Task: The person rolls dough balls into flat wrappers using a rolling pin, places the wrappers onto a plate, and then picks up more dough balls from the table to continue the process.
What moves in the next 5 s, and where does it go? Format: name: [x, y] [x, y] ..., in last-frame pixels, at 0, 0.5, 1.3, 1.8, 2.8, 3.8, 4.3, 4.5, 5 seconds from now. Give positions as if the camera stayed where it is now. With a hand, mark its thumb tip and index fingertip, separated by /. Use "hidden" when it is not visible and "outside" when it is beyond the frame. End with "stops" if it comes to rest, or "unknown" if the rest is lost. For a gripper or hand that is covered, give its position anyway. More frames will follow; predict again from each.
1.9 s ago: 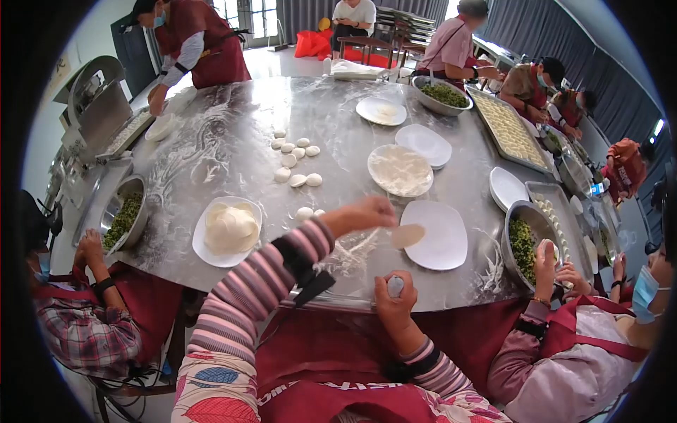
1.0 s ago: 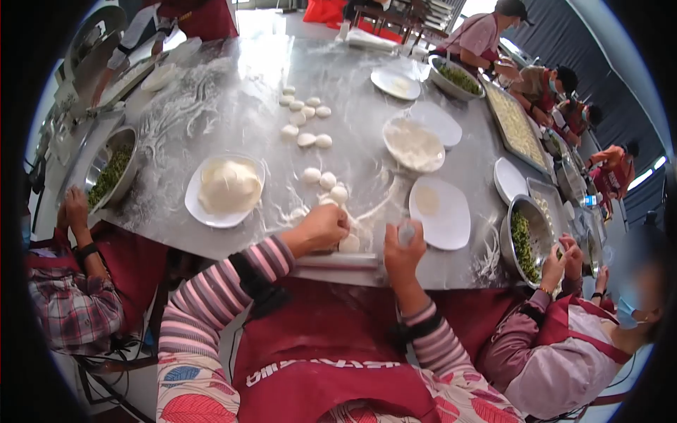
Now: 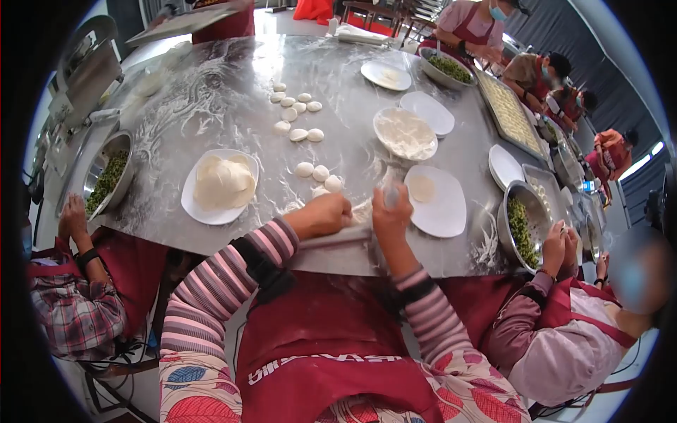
metal rolling pin with handle: [344, 236] [338, 257] [344, 251] [340, 261] [348, 263] [337, 253] [338, 230] [334, 257] [335, 258]
dough piece: [354, 219] [348, 234] [349, 230] [347, 239] [436, 200] stops
dough piece: [333, 183] [333, 183] [333, 183] [333, 183] hidden [347, 231] [347, 215] [344, 234] [348, 234]
left hand: [347, 218]/[344, 216] [341, 226]/[338, 221] [347, 220]/[346, 216] [344, 224]/[342, 219] [337, 193]/[340, 185] [334, 223]/[335, 223] [342, 214]/[339, 214] [336, 225]/[333, 221] [336, 228]/[335, 223]
right hand: [378, 192]/[391, 186] [382, 220]/[397, 216] [385, 210]/[400, 206] [385, 222]/[398, 219] [385, 231]/[399, 230] [382, 215]/[394, 212] [375, 181]/[387, 177] [383, 220]/[397, 213] [384, 226]/[398, 220]

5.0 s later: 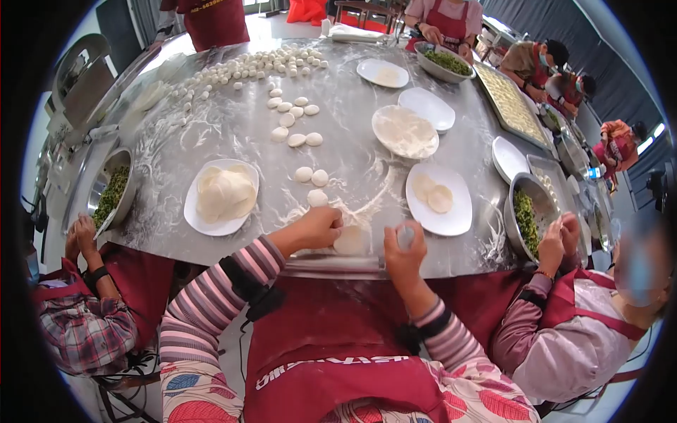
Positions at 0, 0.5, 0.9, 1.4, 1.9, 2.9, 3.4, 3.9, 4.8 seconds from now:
metal rolling pin with handle: [338, 264] [343, 251] [344, 254] [346, 239] [360, 266] [340, 251] [337, 266] [336, 250] [345, 244]
dough piece: [351, 239] [352, 230] [351, 233] [349, 220] [422, 199] [442, 203] stops
dough piece: [317, 198] [317, 198] [317, 198] [317, 198] [328, 208] [349, 228] [348, 240] [348, 231] [355, 224]
left hand: [339, 233]/[337, 229] [344, 234]/[340, 229] [346, 229]/[341, 225] [342, 225]/[339, 224] [414, 183]/[407, 182] [339, 225]/[340, 224] [337, 229]/[335, 228] [339, 231]/[335, 228] [349, 227]/[343, 226]
right hand: [387, 229]/[401, 223] [385, 207]/[398, 201] [384, 212]/[398, 207] [380, 191]/[393, 187] [390, 230]/[403, 226] [383, 206]/[394, 202] [386, 219]/[398, 214] [382, 208]/[395, 203] [381, 199]/[394, 194]

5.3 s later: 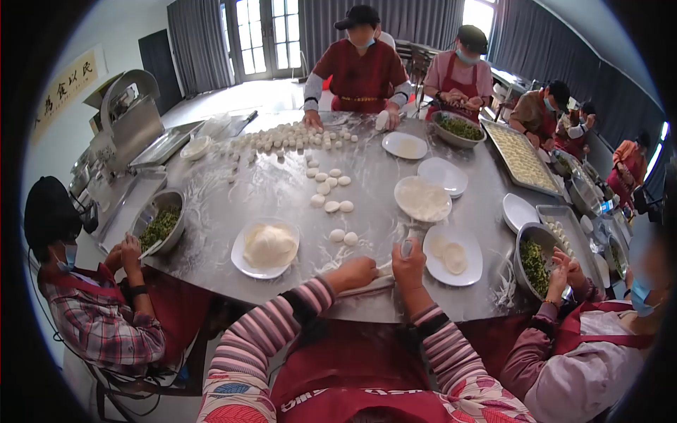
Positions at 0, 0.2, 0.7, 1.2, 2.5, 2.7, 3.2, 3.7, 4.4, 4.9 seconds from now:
metal rolling pin with handle: [370, 284] [365, 311] [361, 310] [371, 308] [365, 294] [365, 301] [364, 307] [362, 309] [365, 305] [368, 294]
dough piece: [380, 272] [373, 283] [368, 285] [384, 286] [435, 248] stops
dough piece: [350, 238] [350, 238] [350, 238] [350, 238] [378, 279] stops
left hand: [372, 277]/[371, 275] [366, 278]/[365, 272] [362, 277]/[362, 275] [387, 274]/[383, 270] [371, 277]/[370, 276] [366, 274]/[365, 273] [365, 271]/[366, 271] [366, 274]/[368, 270] stops
right hand: [397, 247]/[408, 243] [405, 281]/[416, 278] [404, 275]/[416, 269] [403, 287]/[415, 284] [400, 258]/[411, 252] [400, 266]/[411, 261] [400, 271]/[413, 265] [404, 285]/[414, 284] [404, 276]/[413, 275] [401, 258]/[411, 256]

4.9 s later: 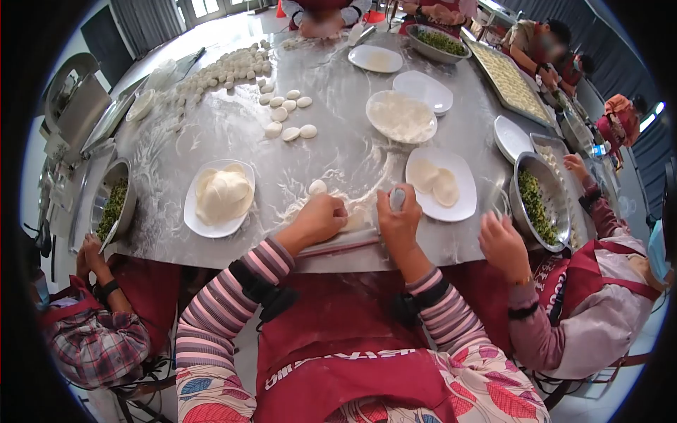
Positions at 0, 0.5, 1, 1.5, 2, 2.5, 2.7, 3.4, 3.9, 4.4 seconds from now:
metal rolling pin with handle: [344, 242] [342, 257] [347, 247] [349, 246] [345, 263] [346, 267] [342, 264] [341, 254] [340, 264] [340, 236]
left hand: [344, 219]/[339, 218] [339, 221]/[337, 218] [352, 227]/[347, 223] [350, 228]/[345, 223] [350, 220]/[349, 215] [346, 225]/[344, 221] [345, 220]/[342, 220] [340, 215]/[338, 213] [348, 210]/[346, 206] [344, 218]/[338, 214]
right hand: [382, 193]/[394, 190] [387, 215]/[400, 214] [384, 200]/[397, 201] [386, 197]/[398, 195] [388, 222]/[403, 222] [390, 225]/[404, 223] [390, 224]/[404, 222] [384, 208]/[398, 202] [388, 228]/[401, 226] [374, 179]/[387, 176]

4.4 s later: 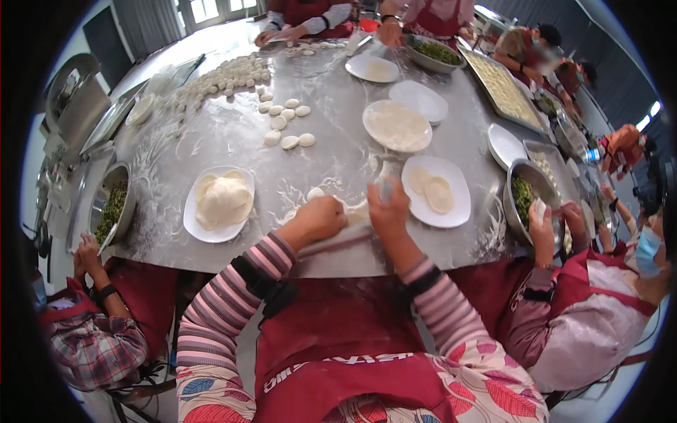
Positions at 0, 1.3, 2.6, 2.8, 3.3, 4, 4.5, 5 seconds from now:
metal rolling pin with handle: [338, 241] [340, 261] [346, 268] [342, 268] [340, 235] [339, 247] [339, 230] [340, 241]
dough piece: [353, 218] [351, 234] [425, 197] stops
dough piece: [315, 194] [315, 194] hidden hidden [346, 213] [349, 227] [348, 212] [352, 216]
left hand: [342, 224]/[336, 220] [337, 226]/[336, 222] [326, 193]/[323, 182] [318, 199]/[313, 186] [345, 218]/[345, 215] [339, 228]/[337, 224] [339, 217]/[337, 213] [344, 223]/[335, 225]
right hand: [372, 186]/[384, 183] [384, 220]/[397, 214] [387, 237]/[401, 235] [386, 234]/[400, 232] [368, 181]/[381, 179] [378, 198]/[393, 195] [365, 181]/[378, 174] [374, 196]/[376, 183]

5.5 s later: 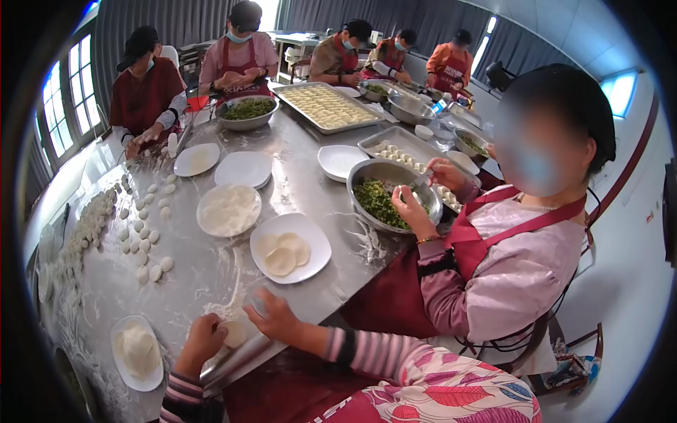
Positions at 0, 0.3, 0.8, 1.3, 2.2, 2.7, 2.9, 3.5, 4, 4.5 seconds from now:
metal rolling pin with handle: [235, 356] [229, 339] [234, 346] [236, 357] [234, 355] [243, 367] [228, 365] [204, 343] hidden hidden
dough piece: [235, 333] [230, 316] [236, 321] [241, 323] [239, 328] [285, 260] stops
left hand: [224, 330]/[221, 329] [224, 319]/[223, 320] [224, 322]/[222, 324] [221, 324]/[219, 320] [223, 327]/[220, 325] [210, 256]/[201, 253] [149, 259]/[137, 258] [136, 220]/[123, 217] [141, 200]/[128, 198] [178, 183]/[172, 176]
right hand: [247, 310]/[254, 297] [223, 286]/[230, 274] [236, 300]/[238, 288] [243, 306]/[248, 294] [242, 304]/[247, 295] [262, 331]/[267, 321] [253, 321]/[257, 309] [237, 317]/[241, 309] [236, 311]/[246, 306] [229, 302]/[239, 297]

